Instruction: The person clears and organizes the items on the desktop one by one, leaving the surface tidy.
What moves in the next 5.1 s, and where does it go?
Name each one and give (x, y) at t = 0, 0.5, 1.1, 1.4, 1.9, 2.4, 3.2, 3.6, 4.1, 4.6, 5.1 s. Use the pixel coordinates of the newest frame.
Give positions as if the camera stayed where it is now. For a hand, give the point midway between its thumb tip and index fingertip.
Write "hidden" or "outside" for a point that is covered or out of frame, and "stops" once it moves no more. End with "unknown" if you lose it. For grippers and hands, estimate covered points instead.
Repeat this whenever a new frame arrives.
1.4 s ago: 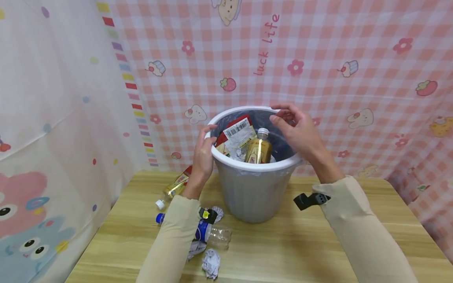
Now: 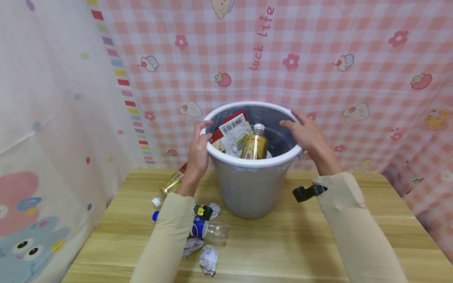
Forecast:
left hand: (210, 129) (208, 125) (194, 142) (196, 162) (204, 197) (207, 224) (214, 245) (219, 250) stops

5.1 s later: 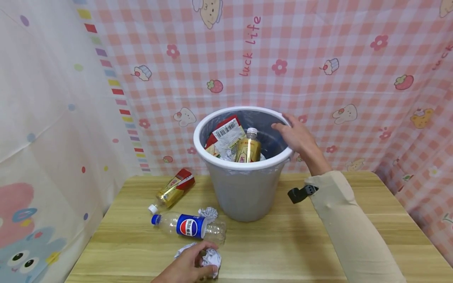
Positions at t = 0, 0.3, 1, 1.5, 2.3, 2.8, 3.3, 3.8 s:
crumpled white paper ball: (212, 261) (211, 257) (210, 241) (211, 232) (212, 212) (208, 196) (197, 168) (199, 154)
left hand: (218, 253) (217, 249) (215, 235) (216, 226) (216, 206) (210, 191) (198, 163) (200, 149)

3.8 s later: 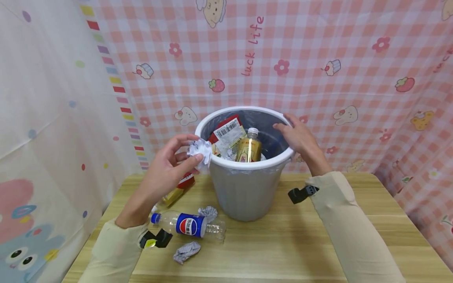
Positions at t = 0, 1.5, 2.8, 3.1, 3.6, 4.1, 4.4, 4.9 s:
crumpled white paper ball: (201, 153) (225, 131) (223, 130) (235, 157) stops
left hand: (201, 148) (227, 128) (227, 126) (227, 125) (227, 127) (218, 127) (211, 130) (205, 139)

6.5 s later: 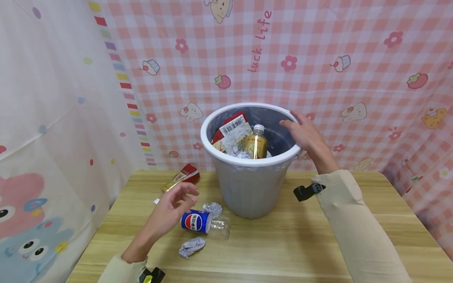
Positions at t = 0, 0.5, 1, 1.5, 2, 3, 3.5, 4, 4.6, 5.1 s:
left hand: (197, 192) (195, 213) (192, 225) (197, 233) (199, 238) (200, 242) (200, 242) (200, 240) (201, 237) (202, 233)

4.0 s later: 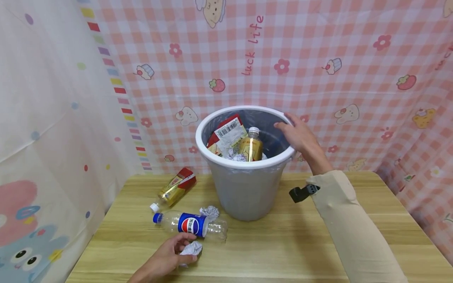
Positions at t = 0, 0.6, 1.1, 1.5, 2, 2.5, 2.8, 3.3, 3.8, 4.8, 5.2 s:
crumpled white paper wad: (190, 251) (190, 247) (191, 243) (191, 238) (185, 224) (181, 208) (181, 201) (183, 185) (186, 171) (203, 145) (210, 135)
left hand: (197, 244) (198, 241) (198, 236) (198, 230) (192, 216) (188, 200) (188, 194) (190, 179) (191, 166) (207, 140) (214, 130)

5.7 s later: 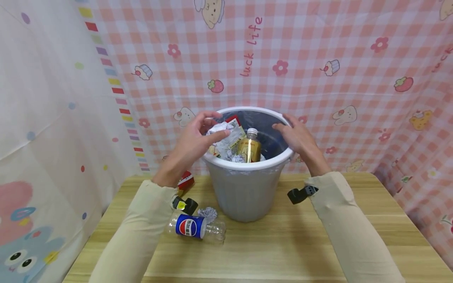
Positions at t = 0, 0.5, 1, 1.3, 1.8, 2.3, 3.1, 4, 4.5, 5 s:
crumpled white paper wad: (219, 130) (221, 126) (222, 127) (223, 127) (234, 147) stops
left hand: (224, 124) (225, 119) (225, 120) (226, 120) (227, 121) (226, 121) (208, 121) (178, 137) (171, 156) (165, 171)

